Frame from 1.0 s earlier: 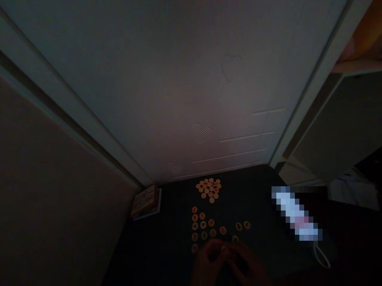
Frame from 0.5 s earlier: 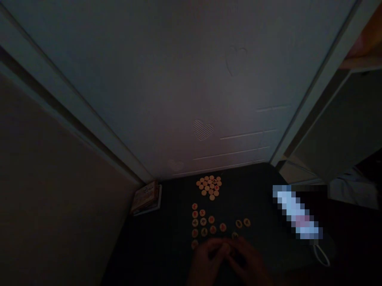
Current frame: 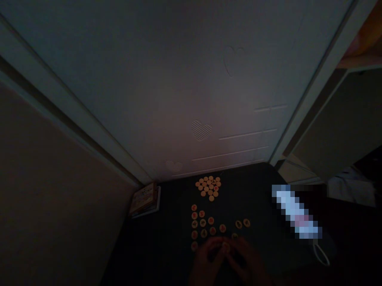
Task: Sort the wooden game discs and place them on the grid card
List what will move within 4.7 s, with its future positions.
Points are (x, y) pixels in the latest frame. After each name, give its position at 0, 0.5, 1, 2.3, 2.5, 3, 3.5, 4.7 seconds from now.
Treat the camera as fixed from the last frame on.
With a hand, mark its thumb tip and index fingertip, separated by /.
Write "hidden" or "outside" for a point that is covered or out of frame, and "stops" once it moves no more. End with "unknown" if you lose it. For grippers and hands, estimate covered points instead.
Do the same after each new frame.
round wooden game disc: (225, 245) (237, 232) (256, 220) stops
round wooden game disc: (211, 198) (211, 198) (211, 198) (211, 198) (211, 198) (211, 198) (211, 198) (220, 237)
left hand: (227, 246)/(228, 242) (215, 238)/(215, 235) (178, 221)/(177, 218) (179, 223)/(179, 218) (179, 221)/(179, 216) (209, 203)/(210, 199) (213, 200)/(211, 199) (223, 235)/(224, 232)
right hand: (227, 257)/(223, 243) (238, 241)/(236, 227) (259, 226)/(257, 216) (257, 226)/(255, 217) (257, 226)/(256, 216) (261, 223)/(259, 216) (262, 222)/(260, 216) (239, 243)/(234, 236)

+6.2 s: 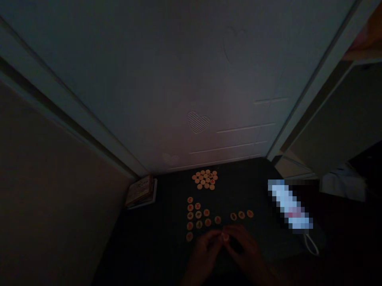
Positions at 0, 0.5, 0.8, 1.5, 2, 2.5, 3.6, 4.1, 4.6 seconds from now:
round wooden game disc: (225, 236) (258, 210) stops
left hand: (223, 236)/(225, 234) (180, 212)/(181, 212) (175, 213)/(176, 212) (176, 215)/(176, 212) (176, 214)/(176, 212) (176, 215)/(176, 212) (175, 214)/(176, 212) (175, 214)/(176, 213) (180, 205)/(181, 204)
right hand: (227, 243)/(223, 234) (260, 219)/(257, 207) (260, 219)/(254, 208) (259, 220)/(258, 209) (259, 219)/(257, 210) (260, 219)/(258, 209) (236, 245)/(227, 238) (237, 246)/(228, 237) (251, 234)/(247, 226)

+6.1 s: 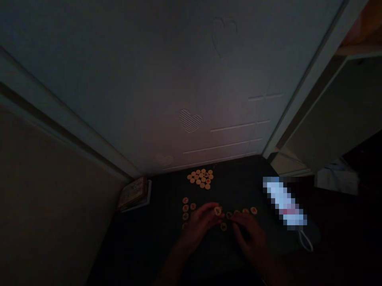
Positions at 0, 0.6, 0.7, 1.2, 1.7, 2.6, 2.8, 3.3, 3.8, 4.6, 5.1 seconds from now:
round wooden game disc: (218, 211) (222, 221) (222, 222) (222, 225) (223, 228) (254, 202) stops
left hand: (216, 211)/(218, 207) (222, 221)/(222, 216) (221, 221)/(221, 216) (224, 226)/(223, 217) (222, 229)/(221, 224) (169, 211)/(171, 206) (169, 211)/(170, 206) (168, 211)/(170, 206) (169, 211)/(170, 206) (177, 237)/(175, 227) (181, 239)/(176, 228)
right hand: (235, 228)/(231, 219) (227, 234)/(223, 226) (225, 236)/(221, 228) (225, 238)/(221, 231) (228, 235)/(224, 227) (256, 206)/(256, 199) stops

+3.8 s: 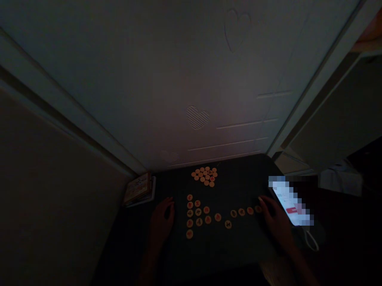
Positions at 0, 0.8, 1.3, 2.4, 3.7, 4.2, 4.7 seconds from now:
round wooden game disc: (260, 199) (260, 200) (260, 200) (259, 201) (262, 215) (262, 219) (262, 219)
left hand: (173, 207)/(174, 203) (182, 233)/(179, 223) (185, 235)/(181, 224) (176, 215)/(176, 210) stops
right hand: (262, 203)/(262, 197) (261, 203)/(261, 198) (261, 204)/(260, 197) (260, 205)/(260, 197) (265, 222)/(266, 214) (264, 228)/(263, 219) (263, 226)/(263, 219)

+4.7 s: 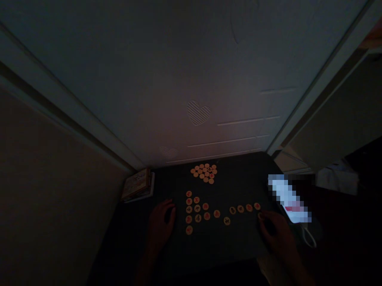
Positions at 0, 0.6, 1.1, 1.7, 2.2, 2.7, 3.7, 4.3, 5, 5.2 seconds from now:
round wooden game disc: (196, 175) (196, 175) (196, 175) (196, 176) (200, 175) (225, 207) (225, 215) (224, 218) stops
left hand: (175, 211)/(175, 206) (175, 204)/(174, 199) (195, 178)/(197, 174) (196, 179)/(198, 176) (201, 180)/(201, 175) (225, 208)/(226, 205) (225, 213)/(223, 211) (223, 213)/(221, 215) (226, 219)/(225, 217) (226, 221)/(224, 217)
right hand: (262, 223)/(261, 216) (263, 218)/(263, 210) (262, 215)/(260, 206) (264, 215)/(260, 207) (258, 216)/(253, 209) (235, 216)/(231, 208) (228, 222)/(225, 212) (226, 224)/(223, 215) (230, 225)/(224, 217) (230, 226)/(223, 218)

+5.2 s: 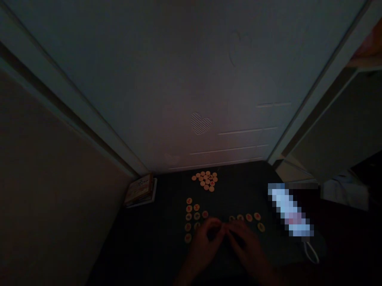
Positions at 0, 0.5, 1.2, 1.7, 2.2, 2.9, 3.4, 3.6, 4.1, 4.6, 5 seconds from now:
round wooden game disc: (224, 227) (197, 206) (219, 200) (253, 201) (254, 205) stops
left hand: (225, 229)/(223, 226) (200, 208)/(198, 205) (221, 201)/(219, 200) (256, 203)/(256, 201) (256, 207)/(257, 205) (255, 207)/(256, 205) (253, 204)/(255, 200) (239, 192)/(241, 189) (213, 192)/(215, 187) (212, 198)/(214, 193) (212, 195)/(215, 191)
right hand: (229, 236)/(223, 227) (254, 230)/(249, 221) (262, 230)/(259, 219) (264, 226)/(261, 219) (264, 226)/(261, 220) (264, 227)/(261, 220) (263, 226)/(260, 219) (263, 226)/(261, 219) (265, 229)/(263, 223) (249, 228)/(245, 220) (244, 229)/(240, 222)

